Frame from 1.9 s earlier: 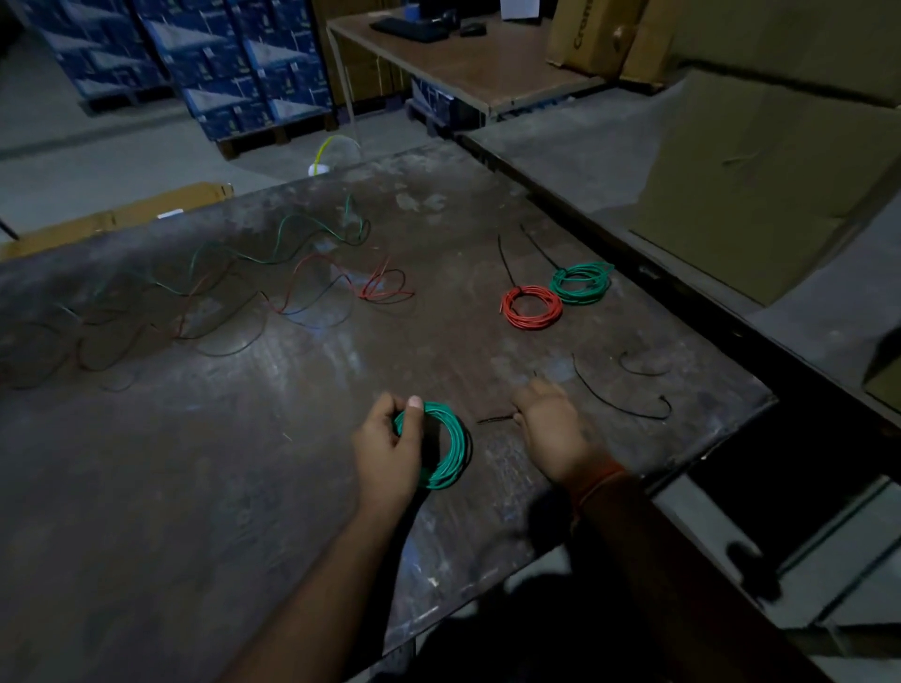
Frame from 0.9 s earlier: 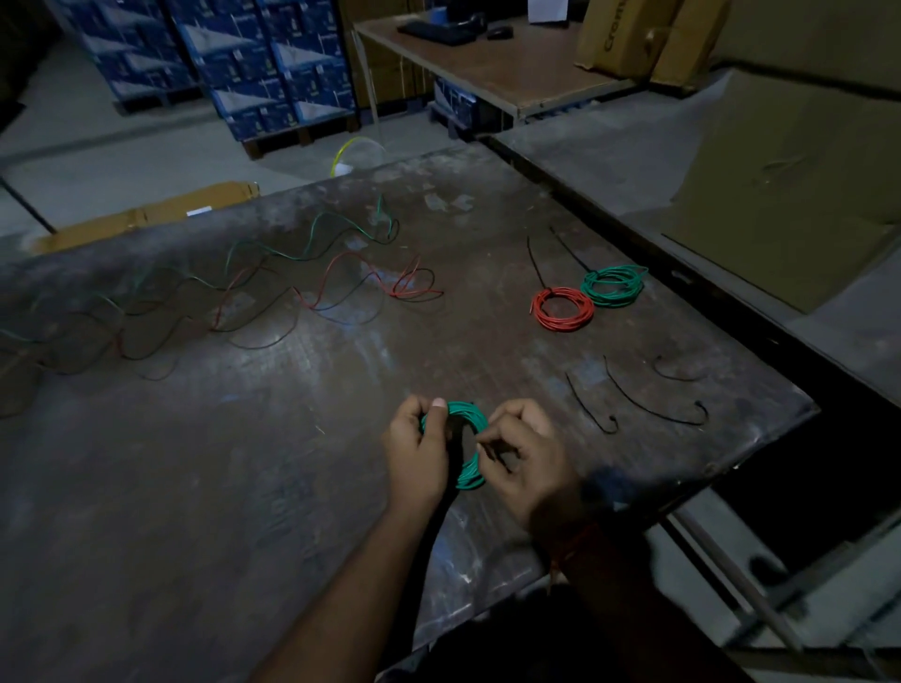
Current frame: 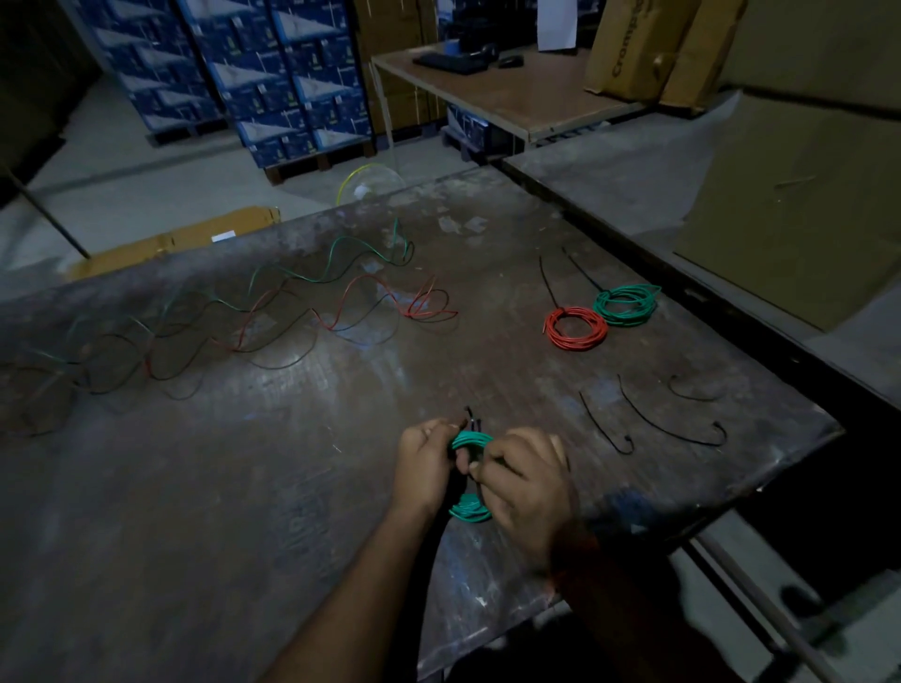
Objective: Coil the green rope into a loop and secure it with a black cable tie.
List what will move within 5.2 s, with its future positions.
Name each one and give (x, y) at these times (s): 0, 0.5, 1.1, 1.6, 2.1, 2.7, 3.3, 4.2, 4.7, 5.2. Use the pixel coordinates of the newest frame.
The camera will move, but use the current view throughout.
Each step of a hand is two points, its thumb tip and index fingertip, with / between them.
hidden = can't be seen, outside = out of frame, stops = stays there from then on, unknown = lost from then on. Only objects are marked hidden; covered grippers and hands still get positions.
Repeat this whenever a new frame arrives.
left hand: (459, 427)/(466, 455) (465, 429)/(472, 430) (458, 422)/(468, 430) (464, 419)/(472, 434) (464, 426)/(466, 440) (466, 423)/(462, 443) (468, 424)/(467, 444) (463, 421)/(462, 447) (461, 422)/(464, 439) (466, 421)/(468, 441)
right hand: (482, 460)/(486, 474) (484, 463)/(474, 463) (485, 460)/(473, 454) (484, 446)/(483, 431) (488, 423)/(489, 424) (486, 424)/(487, 425) (481, 422)/(486, 426) (484, 414)/(482, 418) (482, 419)/(481, 422) (478, 421)/(475, 424)

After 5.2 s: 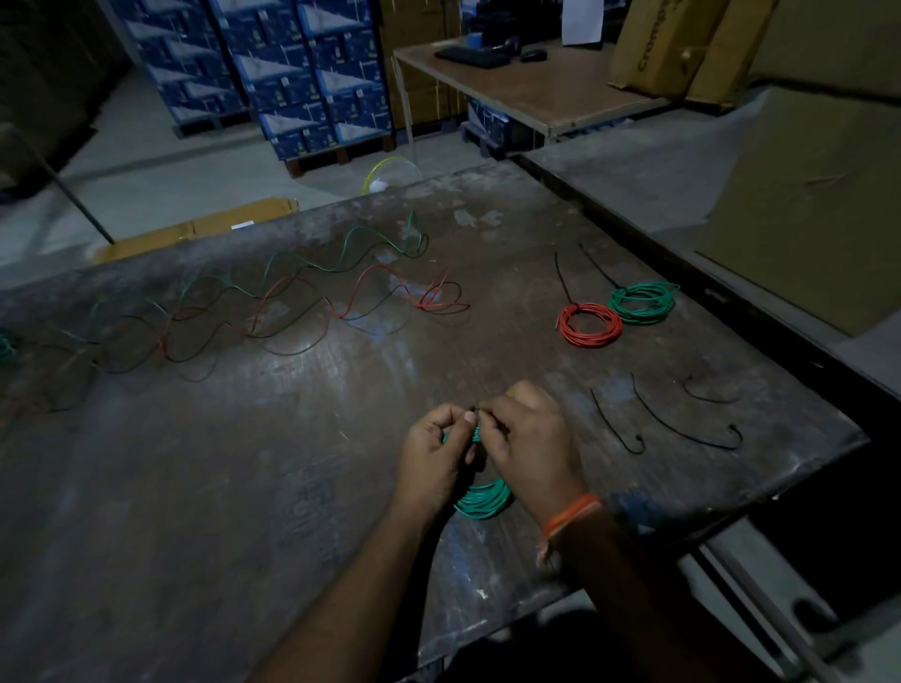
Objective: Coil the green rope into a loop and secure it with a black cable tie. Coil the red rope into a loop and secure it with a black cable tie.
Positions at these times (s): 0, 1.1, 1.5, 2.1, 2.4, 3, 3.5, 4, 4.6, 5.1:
green rope coil: (480, 477) (483, 481) (489, 480) (490, 481) (490, 480) (488, 472) (484, 413) (542, 347) stops
black cable tie: (476, 413) (478, 416) (488, 418) (490, 416) (485, 404) (479, 382) (455, 340) (524, 314) stops
long red rope: (298, 300) (298, 300) (298, 300) (298, 300) (298, 300) (298, 300) (298, 300) (298, 300) (298, 300) (154, 329)
left hand: (474, 413)/(475, 434) (478, 419)/(479, 440) (484, 421)/(485, 443) (486, 421)/(487, 442) (476, 419)/(476, 449) (478, 415)/(485, 448) (465, 367)/(483, 374) (527, 326)/(521, 333) (305, 323)/(304, 316) (176, 347)/(153, 332)
right hand: (486, 414)/(482, 417) (481, 414)/(484, 416) (487, 396)/(489, 412) (484, 392)/(486, 402) (482, 372)/(483, 386) (483, 344)/(478, 350) (501, 416)/(506, 406) (556, 347)/(555, 353) (397, 286)/(435, 241) (351, 338)/(325, 318)

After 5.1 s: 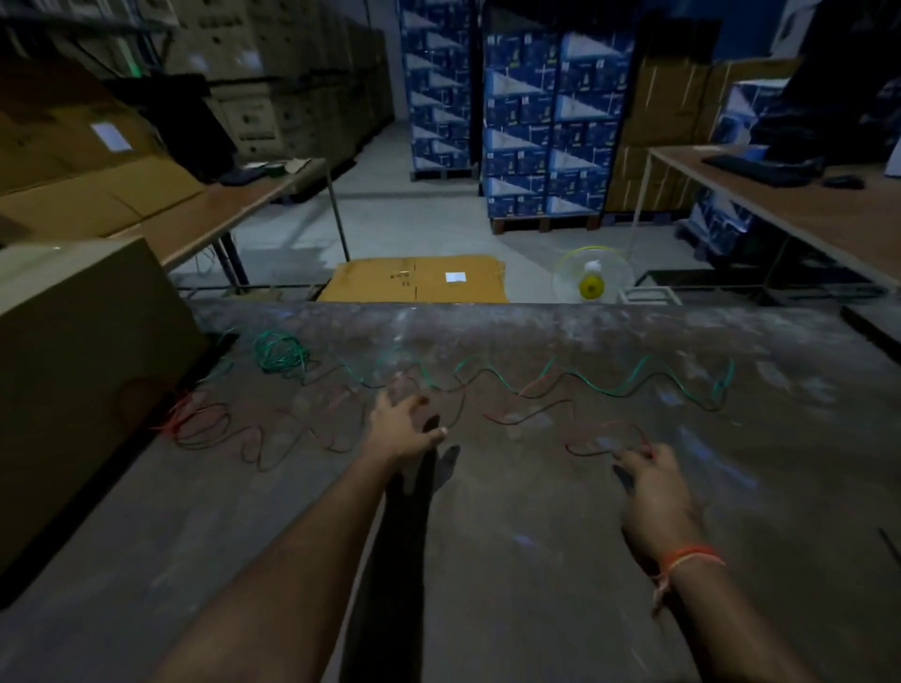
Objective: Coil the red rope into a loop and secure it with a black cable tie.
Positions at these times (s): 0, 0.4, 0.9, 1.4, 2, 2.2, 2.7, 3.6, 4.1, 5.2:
long red rope: (434, 408) (417, 455) (458, 615) outside (308, 668) (314, 655) (309, 673) outside outside hidden
left hand: (444, 432)/(423, 403) (395, 469)/(404, 453) (394, 658)/(442, 609) outside/(287, 669) (209, 483)/(195, 443) (214, 469)/(195, 428) (227, 482)/(202, 455) outside outside unknown
right hand: (638, 505)/(607, 463) (647, 544)/(622, 496) outside/(755, 659) outside (554, 631)/(536, 572) (526, 628)/(501, 567) (534, 629)/(490, 564) outside unknown

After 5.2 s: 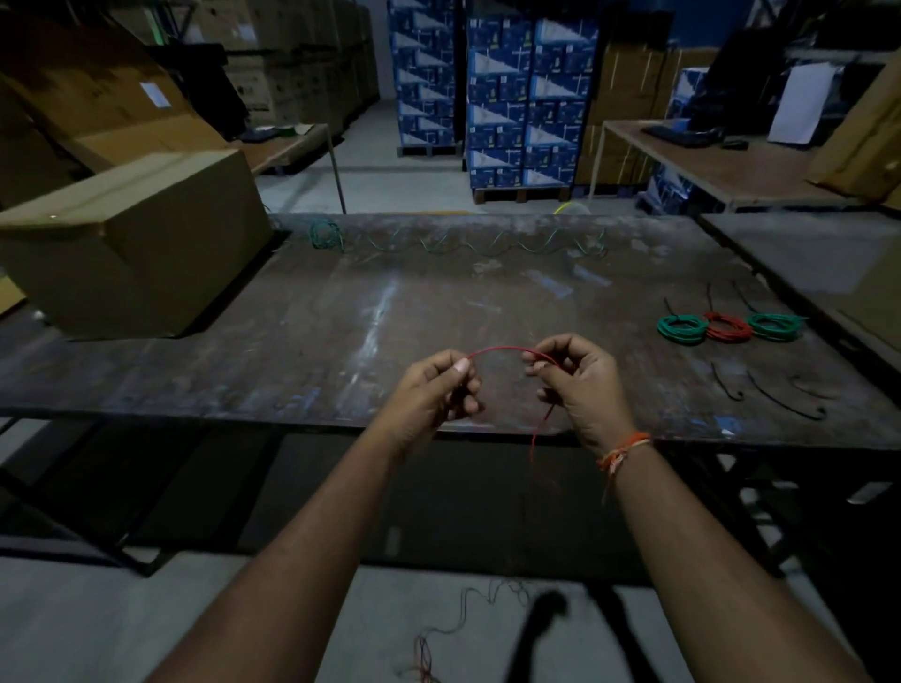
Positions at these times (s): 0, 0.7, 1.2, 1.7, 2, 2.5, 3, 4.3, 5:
long red rope: (510, 351) (493, 361) (446, 417) (484, 416) (526, 391) (597, 384) (579, 368) (487, 387) (498, 407)
left hand: (472, 365)/(473, 379) (430, 353)/(426, 395) (358, 306)/(379, 324) (473, 377)/(491, 410) (510, 367)/(519, 390) (569, 346)/(586, 366) (547, 333)/(564, 353) (457, 329)/(472, 341) (482, 380)/(486, 401)
right hand: (538, 371)/(537, 358) (551, 378)/(535, 385) (507, 457)/(499, 456) (505, 404)/(495, 397) (539, 370)/(541, 373) (594, 349)/(591, 355) (592, 350)/(581, 364) (539, 397)/(535, 399) (504, 381)/(501, 383)

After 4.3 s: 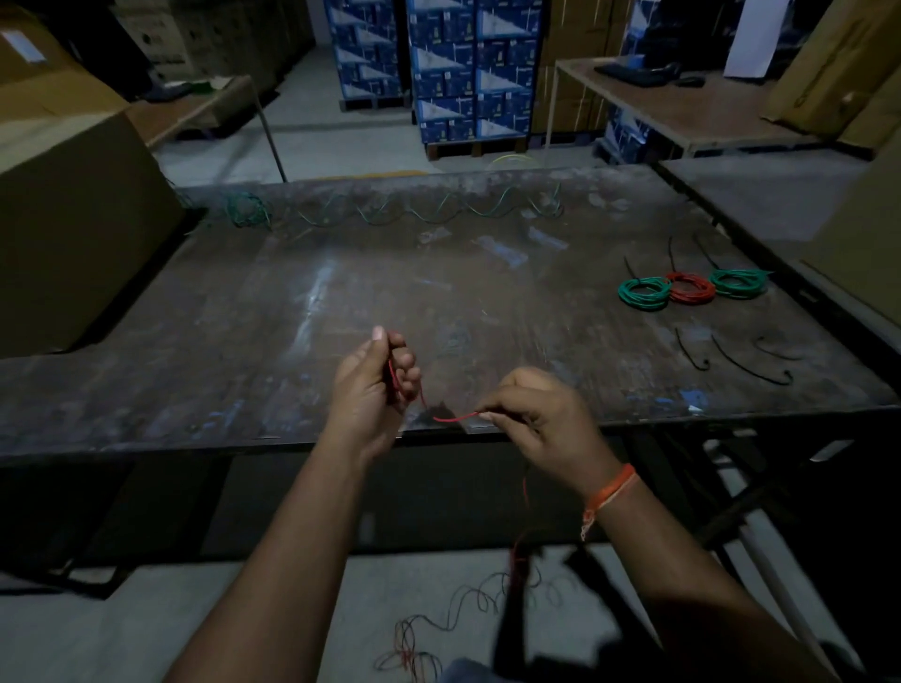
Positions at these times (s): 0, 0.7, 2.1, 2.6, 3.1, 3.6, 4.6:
long red rope: (422, 399) (433, 426) (343, 376) (399, 385) (423, 401) (433, 416) (481, 474)
left hand: (382, 329)/(401, 343) (411, 396)/(417, 423) (297, 352)/(295, 352) (396, 366)/(407, 389) (403, 373)/(410, 401) (404, 380)/(407, 402) (441, 442)/(448, 466)
right hand: (483, 406)/(480, 407) (440, 393)/(438, 393) (479, 438)/(471, 437) (418, 371)/(414, 368) (429, 374)/(436, 375) (441, 390)/(439, 388) (504, 454)/(496, 477)

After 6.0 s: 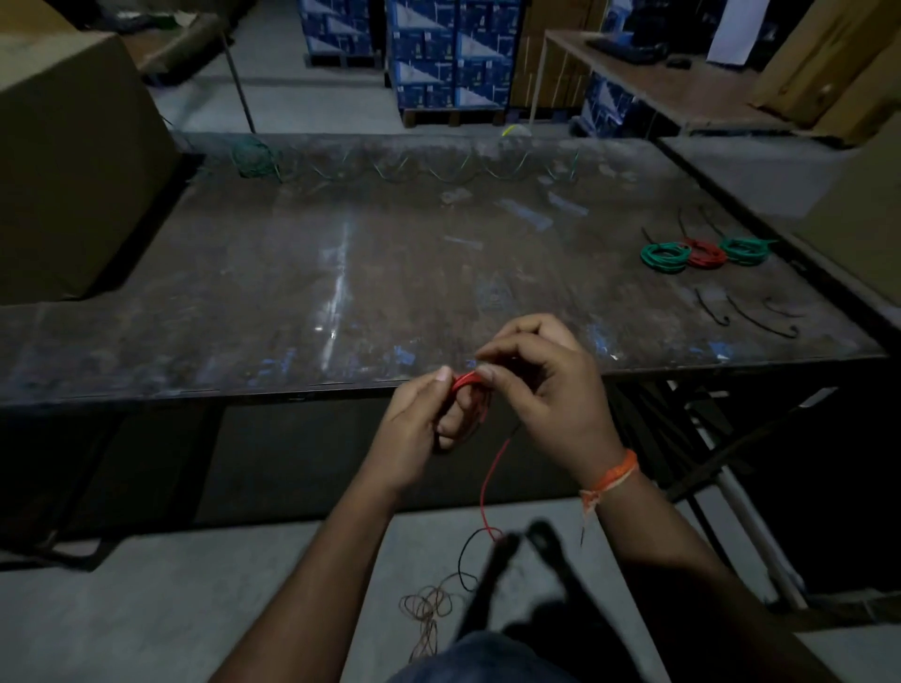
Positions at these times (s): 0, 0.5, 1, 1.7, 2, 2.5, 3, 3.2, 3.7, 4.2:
long red rope: (470, 396) (455, 397) (459, 401) (381, 371) (381, 380) (448, 407) (536, 415) (554, 415) (487, 414) (557, 407)
left hand: (447, 367)/(468, 403) (428, 357)/(435, 386) (432, 360)/(436, 384) (341, 351)/(336, 363) (350, 348)/(365, 363) (428, 365)/(447, 412) (504, 369)/(516, 410) (515, 374)/(540, 414) (435, 399)/(467, 417) (518, 380)/(540, 409)
right hand: (486, 367)/(483, 356) (467, 356)/(470, 395) (475, 356)/(466, 397) (507, 450)/(500, 445) (465, 435)/(456, 429) (464, 374)/(455, 360) (534, 370)/(534, 392) (571, 405)/(558, 418) (604, 468)/(602, 463) (595, 436)/(580, 419)

